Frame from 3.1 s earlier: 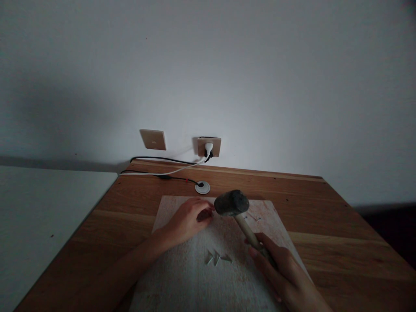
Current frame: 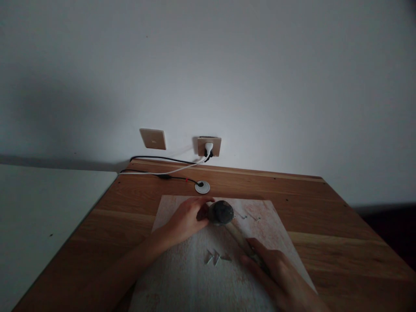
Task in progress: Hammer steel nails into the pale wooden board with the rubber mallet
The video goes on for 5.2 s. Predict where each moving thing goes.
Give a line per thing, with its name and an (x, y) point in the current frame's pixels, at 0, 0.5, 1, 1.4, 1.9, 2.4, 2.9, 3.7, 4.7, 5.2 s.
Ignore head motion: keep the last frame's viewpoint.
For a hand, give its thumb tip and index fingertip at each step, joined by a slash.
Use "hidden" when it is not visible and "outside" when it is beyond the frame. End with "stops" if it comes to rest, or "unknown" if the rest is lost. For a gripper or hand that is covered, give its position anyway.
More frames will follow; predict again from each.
rubber mallet with wooden handle: (232, 229) (232, 229) (233, 229) (233, 229) (246, 218) (252, 213) (253, 213) (250, 214) (249, 214) (244, 217)
steel nail: (209, 258) (209, 258) (209, 258) (209, 258) (209, 258) (209, 258) (209, 258) hidden (196, 214) (195, 218)
left hand: (205, 219)/(216, 203) (205, 217)/(215, 202) (205, 217)/(215, 203) (205, 218)/(216, 203) (206, 217)/(216, 205) (206, 217)/(215, 202) (205, 220)/(209, 204) (217, 264)/(225, 258) (196, 215)/(202, 216) (199, 217)/(203, 219)
right hand: (247, 258)/(241, 244) (246, 259)/(241, 245) (247, 259)/(242, 243) (247, 259)/(242, 242) (253, 245)/(252, 234) (256, 238)/(250, 232) (257, 237)/(249, 236) (253, 237)/(246, 235) (253, 238)/(246, 236) (249, 240)/(244, 234)

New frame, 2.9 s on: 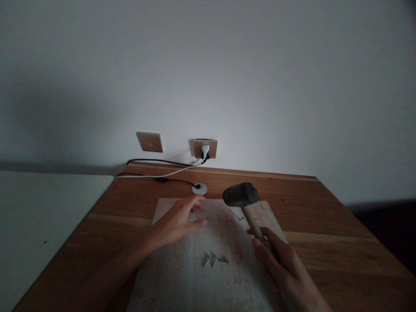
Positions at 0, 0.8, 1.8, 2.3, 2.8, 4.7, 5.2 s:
rubber mallet with wooden handle: (249, 214) (246, 216) (245, 216) (241, 218) (230, 225) (219, 226) (217, 226)
steel nail: (207, 261) hidden (193, 217) (192, 220) (199, 213) stops
left hand: (203, 222)/(206, 206) (214, 267)/(223, 260) (193, 218)/(199, 219) (196, 219)/(200, 221) (197, 222)/(202, 207) (193, 223)/(200, 195) (193, 223)/(201, 196)
right hand: (253, 239)/(246, 238) (250, 238)/(242, 237) (249, 239)/(243, 238) (246, 242)/(241, 236) (242, 253)/(244, 241) (227, 260)/(227, 246) (227, 254)/(223, 247)

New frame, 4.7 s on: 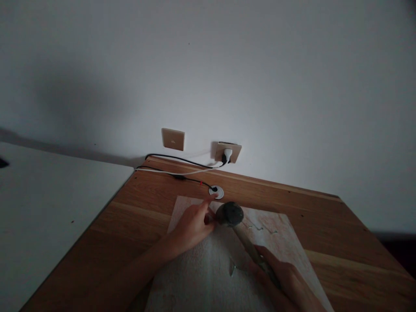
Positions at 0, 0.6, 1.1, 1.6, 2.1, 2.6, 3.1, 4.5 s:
rubber mallet with wooden handle: (240, 231) (240, 232) (241, 231) (240, 232) (240, 232) (253, 225) (242, 231) (256, 225)
left hand: (209, 224)/(219, 197) (210, 224)/(219, 198) (210, 224)/(220, 199) (209, 224)/(219, 200) (208, 224)/(219, 199) (212, 225)/(219, 199) (211, 224)/(219, 201) (234, 265)/(242, 260)
right hand: (253, 268)/(247, 254) (254, 262)/(244, 254) (255, 265)/(247, 251) (254, 263)/(245, 254) (251, 262)/(243, 253) (269, 258)/(265, 244) (258, 267)/(254, 249) (265, 254)/(258, 242)

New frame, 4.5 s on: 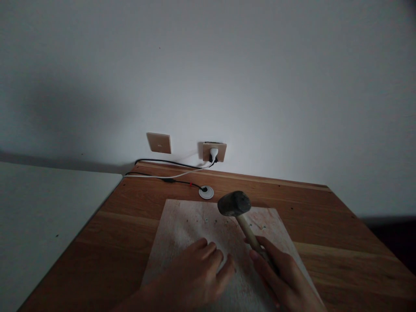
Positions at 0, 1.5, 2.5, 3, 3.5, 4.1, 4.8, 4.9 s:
rubber mallet with wooden handle: (243, 223) (235, 229) (230, 224) (226, 225) (221, 228) (223, 226) (218, 231) (217, 232)
steel nail: hidden (189, 222) (195, 218) (196, 219) (196, 219) (197, 219) hidden hidden
left hand: (221, 266)/(229, 260) (191, 220)/(197, 222) (195, 221)/(199, 218) (194, 222)/(200, 219) (193, 224)/(200, 203) (194, 223)/(200, 204) (191, 225)/(198, 204) (192, 226)/(199, 205)
right hand: (250, 252)/(247, 240) (244, 260)/(242, 247) (235, 253)/(227, 245) (241, 250)/(233, 237) (236, 255)/(231, 242) (240, 259)/(237, 240) (233, 261)/(229, 244) (232, 260)/(227, 244)

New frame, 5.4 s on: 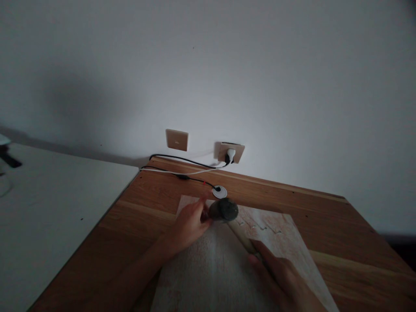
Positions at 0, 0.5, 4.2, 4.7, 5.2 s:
steel nail: hidden hidden (193, 212) (193, 218) (203, 214)
left hand: (208, 221)/(214, 202) (209, 221)/(215, 200) (198, 211)/(204, 214) (197, 217)/(203, 220) (200, 217)/(204, 213)

